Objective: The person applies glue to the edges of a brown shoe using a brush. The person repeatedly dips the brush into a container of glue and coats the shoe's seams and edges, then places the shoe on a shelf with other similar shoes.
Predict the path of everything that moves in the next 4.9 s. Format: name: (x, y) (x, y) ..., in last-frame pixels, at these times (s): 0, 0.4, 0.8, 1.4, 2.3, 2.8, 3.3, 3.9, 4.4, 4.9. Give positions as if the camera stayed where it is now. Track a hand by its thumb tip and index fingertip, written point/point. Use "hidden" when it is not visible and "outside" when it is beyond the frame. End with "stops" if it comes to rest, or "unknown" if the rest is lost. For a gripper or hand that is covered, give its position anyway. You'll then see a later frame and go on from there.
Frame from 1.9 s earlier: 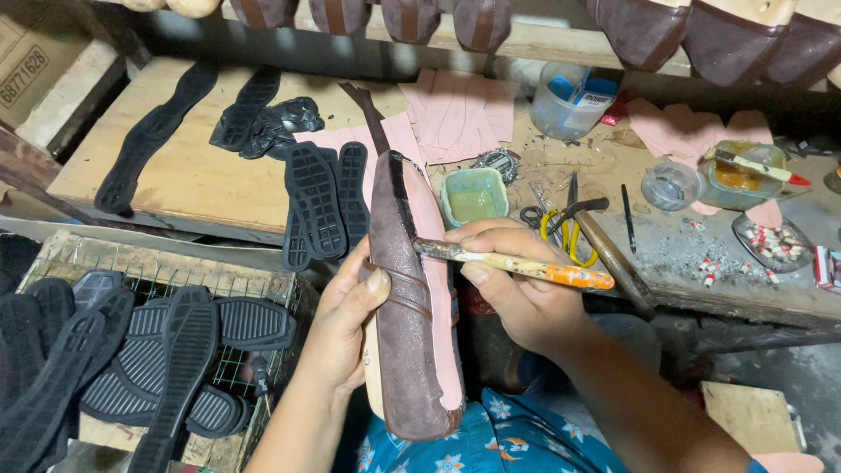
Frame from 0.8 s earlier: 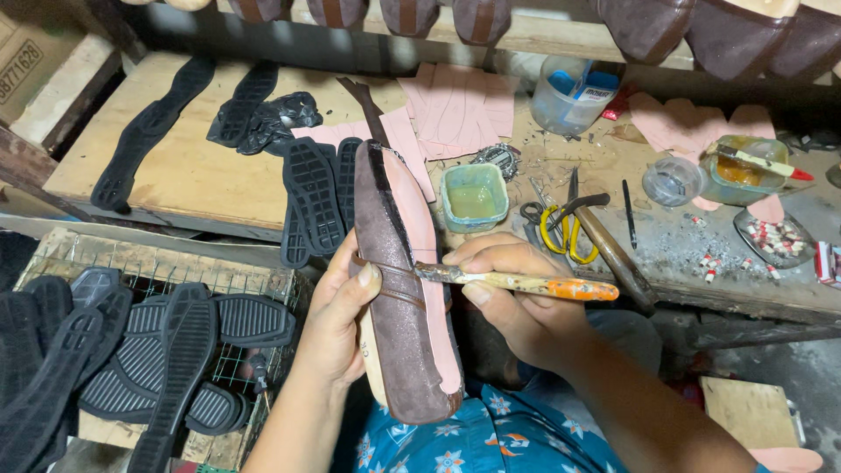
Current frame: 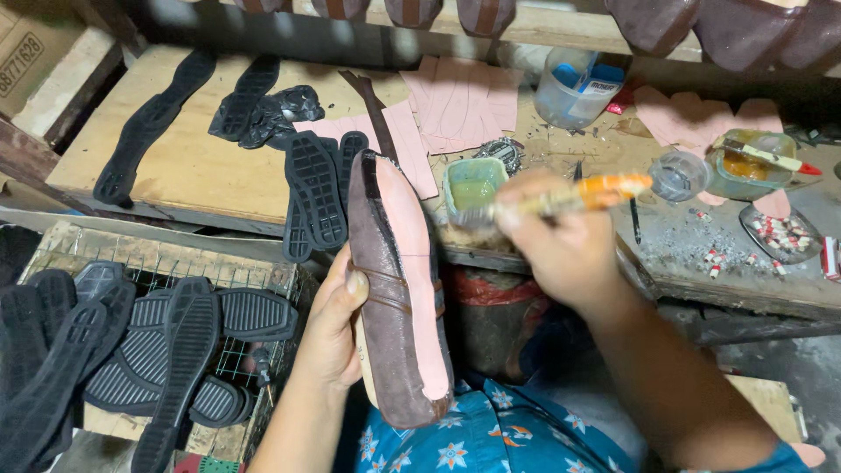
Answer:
brown shoe on a wooden last: (398, 289) (393, 303) (383, 294) (399, 287) (386, 285) (388, 285) (389, 287) (390, 272) (399, 276) (406, 283)
glue brush with orange-tipped handle: (552, 201) (487, 161) (500, 156) (513, 187) (478, 253) (485, 275) (489, 277) (518, 281) (537, 315) (537, 309)
left hand: (358, 279)/(386, 233) (344, 285)/(385, 258) (328, 272)/(378, 257) (358, 272)/(384, 249) (349, 277)/(370, 242) (349, 275)/(372, 241) (349, 281)/(371, 244) (364, 291)/(368, 230) (380, 332)/(380, 237) (378, 298)/(386, 238)
right hand: (508, 216)/(505, 209) (476, 181)/(485, 170) (484, 167)/(495, 164) (491, 205)/(482, 207) (440, 272)/(432, 257) (446, 288)/(435, 272) (443, 290)/(435, 271) (469, 308)/(464, 291) (478, 338)/(470, 309) (479, 316)/(474, 292)

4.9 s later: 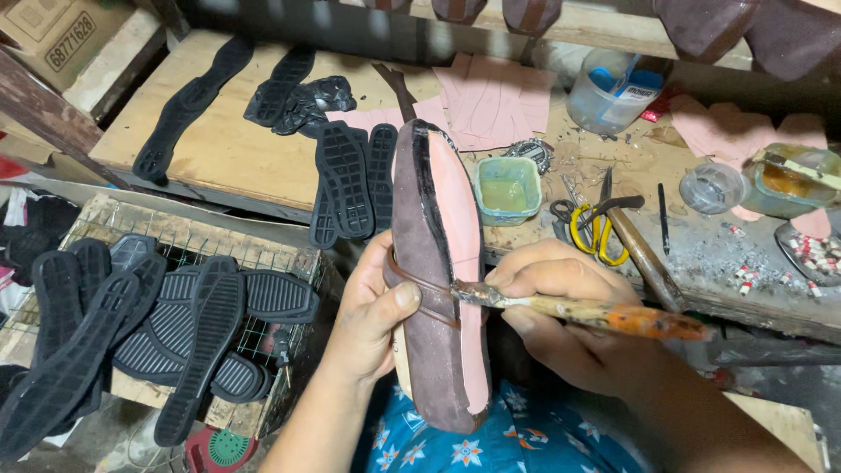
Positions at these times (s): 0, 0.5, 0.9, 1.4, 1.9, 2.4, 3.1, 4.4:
brown shoe on a wooden last: (439, 276) (430, 273) (429, 271) (423, 238) (419, 247) (443, 262) (446, 261) (435, 255)
glue brush with orange-tipped handle: (576, 310) (550, 305) (535, 320) (528, 167) (547, 160) (560, 221) (568, 234) (579, 275)
left hand: (413, 288)/(420, 231) (398, 266)/(414, 231) (396, 258)/(411, 237) (421, 241)/(393, 206) (389, 238)/(398, 227) (414, 250)/(421, 223) (418, 251)/(417, 219) (419, 254)/(402, 211)
right hand: (514, 313)/(512, 288) (502, 309)/(499, 287) (496, 330)/(487, 297) (509, 177)/(519, 172) (529, 171)/(535, 165) (555, 226)/(532, 226) (538, 247)/(529, 228) (538, 286)/(531, 268)

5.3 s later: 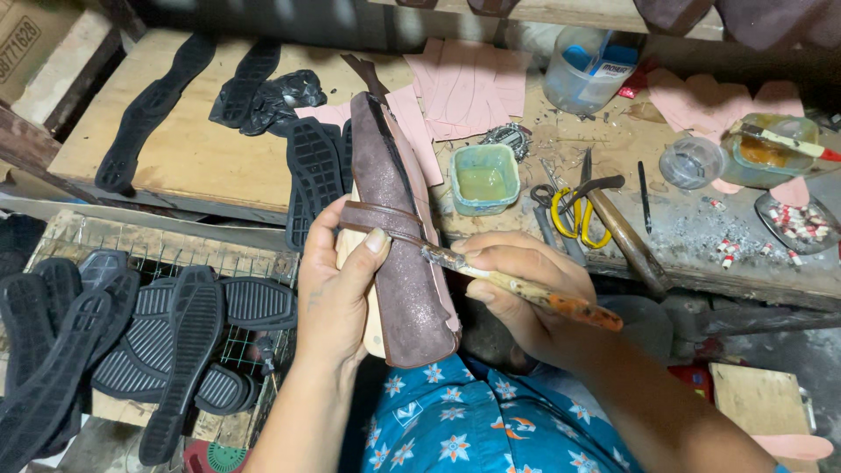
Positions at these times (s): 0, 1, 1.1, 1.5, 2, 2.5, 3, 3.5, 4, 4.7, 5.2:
brown shoe on a wooden last: (398, 236) (391, 249) (391, 257) (377, 267) (387, 253) (409, 239) (414, 234) (407, 231) (406, 234) (406, 237) (408, 243)
glue brush with orange-tipped handle: (520, 286) (507, 154) (496, 151) (516, 132) (540, 194) (540, 271) (549, 272) (543, 286) (567, 305) (551, 304) (558, 304)
left hand: (380, 238)/(360, 200) (355, 247)/(365, 238) (351, 252)/(363, 249) (325, 265)/(365, 248) (341, 271)/(372, 242) (388, 259)/(376, 221) (401, 260)/(375, 218) (393, 255)/(366, 218) (387, 256)/(366, 220) (388, 253)/(371, 222) (389, 252)/(381, 229)
right hand: (477, 290)/(477, 262) (486, 167)/(498, 158) (479, 166)/(492, 156) (495, 144)/(507, 139) (533, 187)/(517, 204) (493, 284)/(495, 263) (496, 276)/(502, 252) (492, 292)/(495, 269) (512, 314)/(518, 290) (498, 313)/(503, 289) (505, 312)/(511, 289)

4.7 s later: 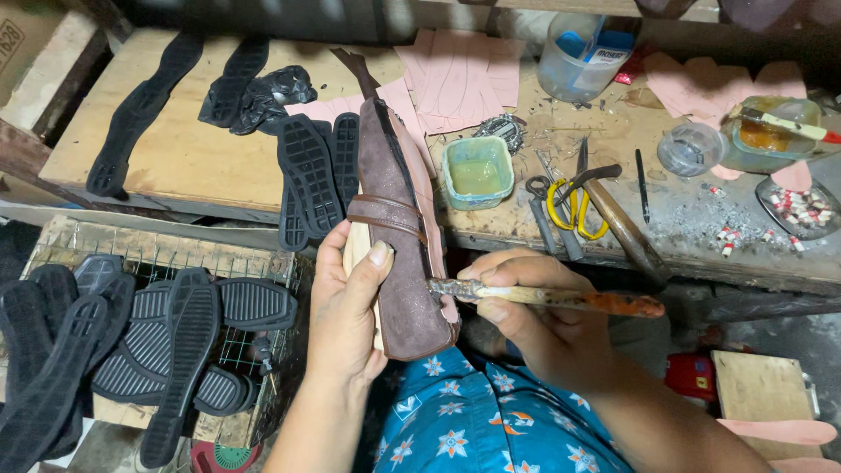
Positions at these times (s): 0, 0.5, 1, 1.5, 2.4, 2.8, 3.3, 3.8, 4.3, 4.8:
brown shoe on a wooden last: (398, 233) (401, 239) (402, 240) (406, 244) (409, 250) (411, 253) (419, 258) stops
left hand: (379, 249)/(362, 218) (380, 249)/(373, 225) (375, 241)/(375, 226) (375, 239)/(380, 230) (378, 240)/(399, 234) (377, 241)/(406, 238) (383, 246)/(418, 238) (381, 245)/(416, 229) (381, 249)/(415, 238) (381, 249)/(411, 241)
right hand: (492, 308)/(496, 283) (499, 306)/(504, 283) (494, 310)/(498, 287) (492, 303)/(498, 279) (489, 303)/(491, 283) (491, 314)/(490, 292) (496, 307)/(494, 283) (488, 313)/(481, 292) (495, 307)/(490, 286) (495, 315)/(489, 292)

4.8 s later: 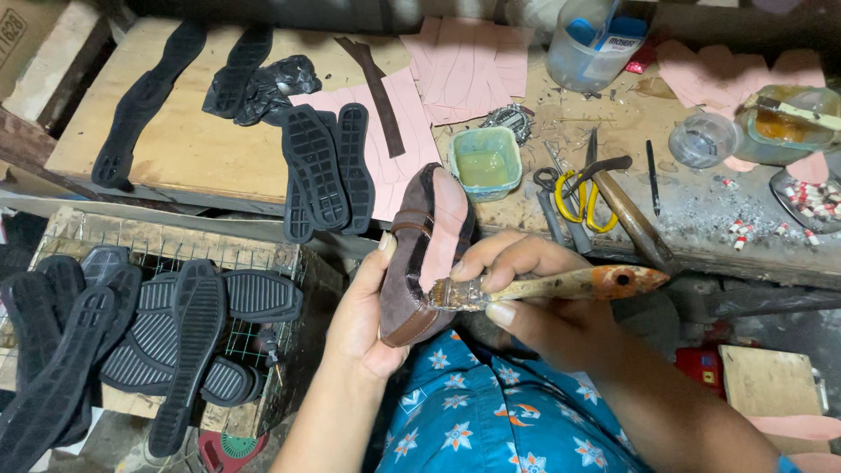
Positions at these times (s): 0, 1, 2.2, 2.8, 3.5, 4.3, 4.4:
left hand: (385, 241)/(416, 233) (384, 242)/(414, 234) (404, 260)/(409, 234) (409, 265)/(402, 228) (411, 276)/(400, 229) (408, 277)/(389, 230) (408, 277)/(391, 230)
right hand: (501, 309)/(495, 286) (502, 312)/(496, 293) (501, 319)/(499, 302) (501, 316)/(500, 298) (499, 292)/(508, 269) (496, 301)/(496, 291) (499, 291)/(504, 274)

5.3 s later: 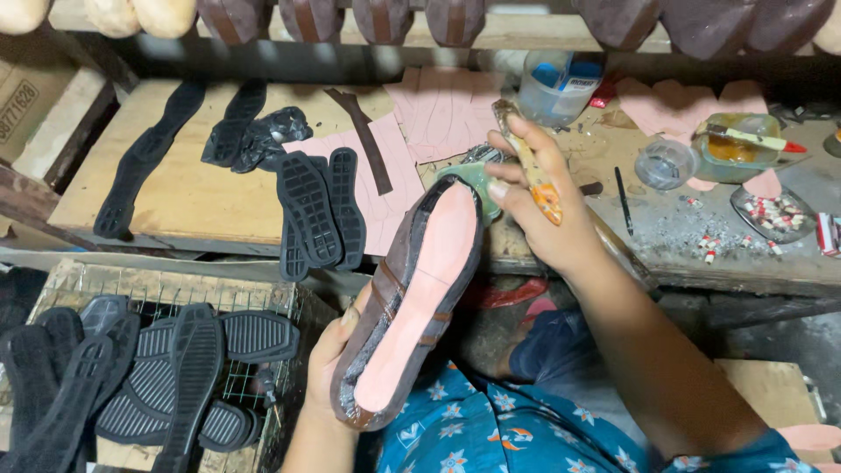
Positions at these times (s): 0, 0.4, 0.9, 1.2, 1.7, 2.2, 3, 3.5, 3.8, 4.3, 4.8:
brown shoe on a wooden last: (407, 305) (395, 302) (343, 246) (352, 270) (357, 292) (359, 284) (379, 279) (371, 279) (368, 279) (366, 279) (374, 277)
glue brush with orange-tipped handle: (528, 163) (502, 176) (482, 244) (515, 190) (476, 171) (507, 181) (483, 258) (495, 233) (491, 243) (486, 259) (482, 257)
left hand: (347, 311)/(399, 271) (290, 311)/(386, 275) (311, 290)/(323, 223) (297, 287)/(340, 251) (301, 318)/(353, 270) (346, 315)/(346, 250) (392, 329)/(365, 235) (394, 327)/(352, 236) (391, 330)/(350, 237) (392, 327)/(352, 243) (387, 321)/(359, 246)
right hand: (503, 190)/(512, 125) (478, 221)/(481, 142) (466, 271)/(464, 221) (493, 193)/(483, 188) (461, 189)/(473, 177) (495, 175)/(495, 178) (443, 260)/(445, 234) (458, 244)/(462, 210) (449, 253)/(448, 223) (441, 259)/(442, 229) (434, 254)/(445, 225)

